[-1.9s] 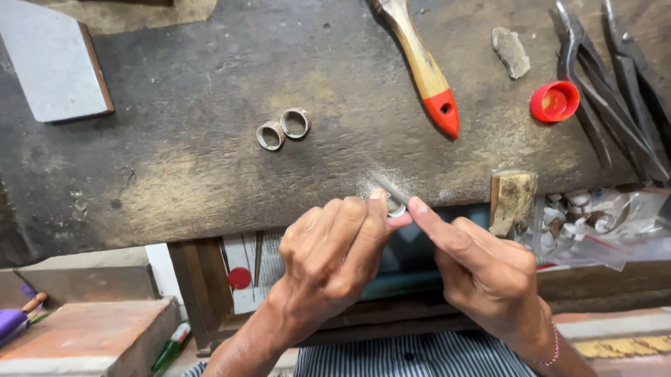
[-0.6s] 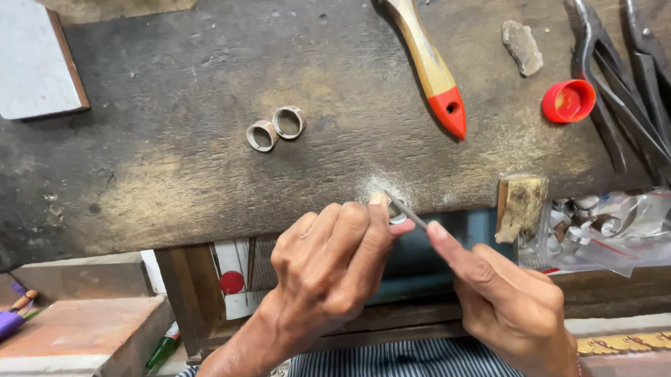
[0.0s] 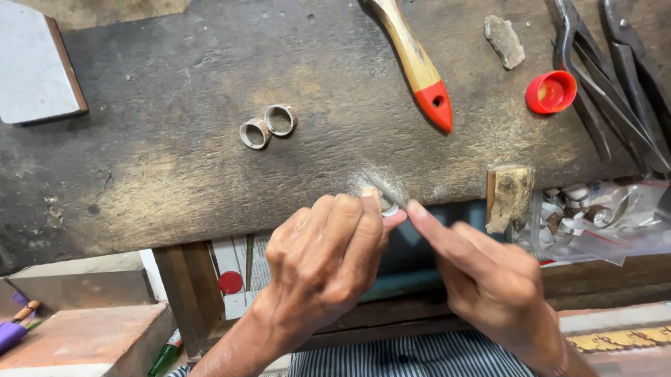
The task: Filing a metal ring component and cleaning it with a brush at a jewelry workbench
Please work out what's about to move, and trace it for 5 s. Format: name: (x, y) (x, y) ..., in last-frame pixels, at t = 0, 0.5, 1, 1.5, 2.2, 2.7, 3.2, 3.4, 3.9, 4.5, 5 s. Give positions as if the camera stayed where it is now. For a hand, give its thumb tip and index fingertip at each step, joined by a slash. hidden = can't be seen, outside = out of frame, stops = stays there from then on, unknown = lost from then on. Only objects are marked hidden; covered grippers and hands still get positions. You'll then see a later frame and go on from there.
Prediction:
small metal hand file: (389, 192) (386, 188) (402, 206) (413, 213) (382, 180) (404, 208) (394, 205) (371, 176) (370, 178) (399, 201) (397, 208)
left hand: (395, 209)/(375, 207) (400, 216)/(375, 204) (401, 214)/(378, 199) (403, 216)/(379, 199) (399, 213)/(379, 209) (400, 217)/(377, 202) (398, 215)/(379, 212) (393, 215)/(377, 220) (394, 217)/(377, 226) (394, 215)/(379, 212) (397, 213)/(379, 210)
right hand: (440, 241)/(419, 211) (438, 235)/(416, 208) (448, 252)/(429, 221) (460, 250)/(443, 221) (438, 229)/(414, 203) (455, 248)/(432, 220) (454, 246)/(425, 222) (431, 230)/(405, 198) (432, 228)/(407, 197) (456, 245)/(432, 218) (455, 252)/(433, 224)

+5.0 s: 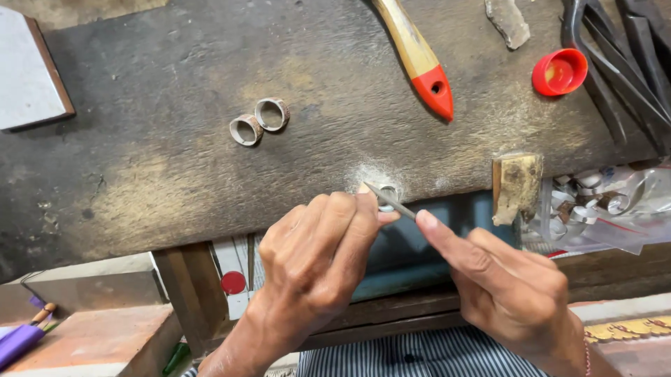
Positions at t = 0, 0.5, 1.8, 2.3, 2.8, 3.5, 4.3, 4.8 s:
small metal hand file: (393, 202) (393, 198) (397, 192) (390, 181) (403, 185) (385, 181) (402, 196) (376, 166)
left hand: (391, 207)/(373, 204) (392, 207)/(374, 204) (398, 209)/(375, 211) (396, 205)/(374, 214) (398, 209)/(374, 183) (401, 206)/(377, 188) (407, 206)/(379, 190) (400, 205)/(376, 197)
right hand: (454, 246)/(430, 217) (443, 247)/(428, 212) (457, 240)/(428, 211) (444, 231)/(421, 204) (451, 233)/(434, 204) (440, 231)/(416, 204) (448, 247)/(431, 215) (438, 224)/(415, 190)

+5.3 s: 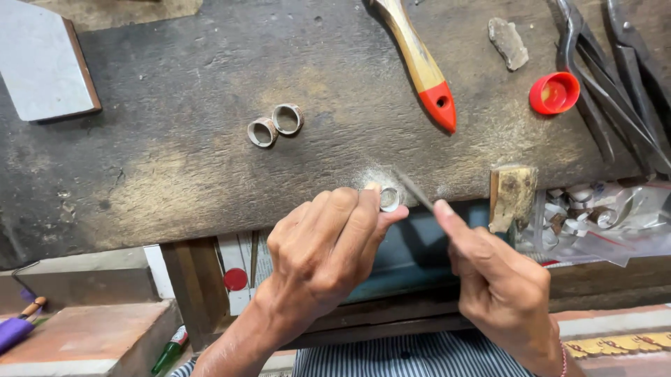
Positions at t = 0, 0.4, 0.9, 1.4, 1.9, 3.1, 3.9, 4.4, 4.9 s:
small metal hand file: (416, 191) (393, 184) (396, 193) (389, 180) (400, 196) (387, 175) (404, 195) (404, 197) (396, 188)
left hand: (400, 209)/(377, 197) (397, 206)/(375, 205) (400, 205)/(371, 217) (400, 201)/(374, 216) (407, 206)/(378, 204) (406, 202)/(377, 216) (405, 206)/(375, 217) (402, 203)/(377, 211) (403, 205)/(379, 207)
right hand: (454, 243)/(438, 211) (439, 239)/(418, 208) (442, 243)/(422, 214) (438, 235)/(418, 206) (447, 244)/(427, 215) (435, 232)/(419, 197) (450, 247)/(434, 215) (444, 246)/(430, 213) (440, 242)/(425, 211)

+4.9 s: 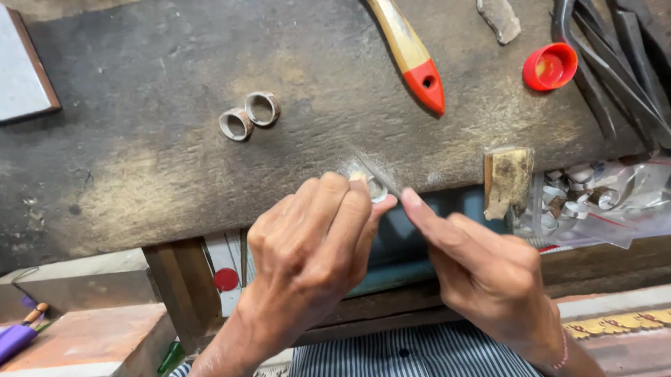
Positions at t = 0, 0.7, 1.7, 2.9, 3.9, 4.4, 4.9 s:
silver ring: (376, 190) (377, 201) (410, 227) (403, 238) (386, 228) (389, 227) (376, 230)
small metal hand file: (383, 179) (420, 174) (436, 214) (446, 194) (402, 172) (400, 172) (399, 166)
left hand: (387, 195)/(363, 199) (384, 213)/(366, 199) (398, 251)/(400, 217) (402, 258)/(405, 220) (381, 251)/(384, 211) (390, 254)/(385, 210) (386, 251)/(381, 212)
right hand: (431, 233)/(413, 201) (437, 221)/(432, 176) (432, 238)/(441, 223) (445, 227)/(446, 186) (432, 223)/(427, 186) (427, 223)/(429, 185) (429, 221)/(424, 188)

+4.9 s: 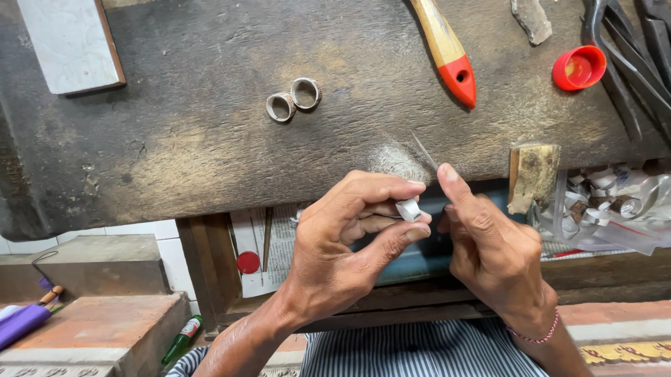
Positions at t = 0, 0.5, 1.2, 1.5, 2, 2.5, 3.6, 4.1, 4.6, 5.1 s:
silver ring: (409, 209) (411, 208) (413, 204) (414, 204) (416, 210) (404, 203) (416, 206) (404, 194) (400, 186) (400, 181)
small metal hand file: (429, 156) (430, 153) (429, 160) (429, 162) (429, 163) (428, 161) (427, 162) (425, 166) (428, 164) (422, 192)
left hand: (418, 230)/(415, 192) (416, 229)/(422, 189) (413, 219)/(408, 165) (410, 216)/(409, 166) (411, 219)/(423, 189) (411, 230)/(400, 196) (415, 226)/(396, 214) (409, 207)/(402, 184) (404, 194)/(396, 170) (407, 192)/(390, 174)
right hand: (455, 211)/(453, 176) (463, 212)/(453, 178) (456, 215)/(454, 176) (457, 214)/(453, 176) (457, 215)/(452, 178) (454, 213)/(452, 175) (452, 211)/(452, 176) (460, 214)/(453, 176) (465, 216)/(452, 179) (460, 237)/(442, 208)

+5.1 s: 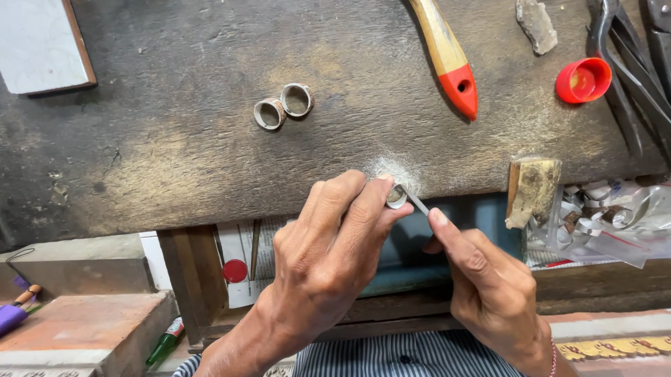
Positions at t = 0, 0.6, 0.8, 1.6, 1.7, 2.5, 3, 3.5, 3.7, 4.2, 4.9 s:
left hand: (402, 207)/(385, 187) (398, 205)/(383, 188) (395, 206)/(384, 187) (398, 201)/(385, 184) (400, 201)/(386, 181) (402, 202)/(387, 185) (402, 202)/(386, 188) (397, 204)/(388, 191) (397, 202)/(389, 186) (382, 203)/(389, 186) (365, 205)/(387, 186)
right hand: (454, 250)/(437, 219) (452, 255)/(439, 214) (448, 253)/(438, 216) (464, 248)/(435, 220) (466, 244)/(433, 214) (471, 248)/(439, 214) (474, 241)/(440, 212) (483, 244)/(444, 214) (482, 248)/(443, 217) (483, 244)/(444, 215) (484, 240)/(443, 208)

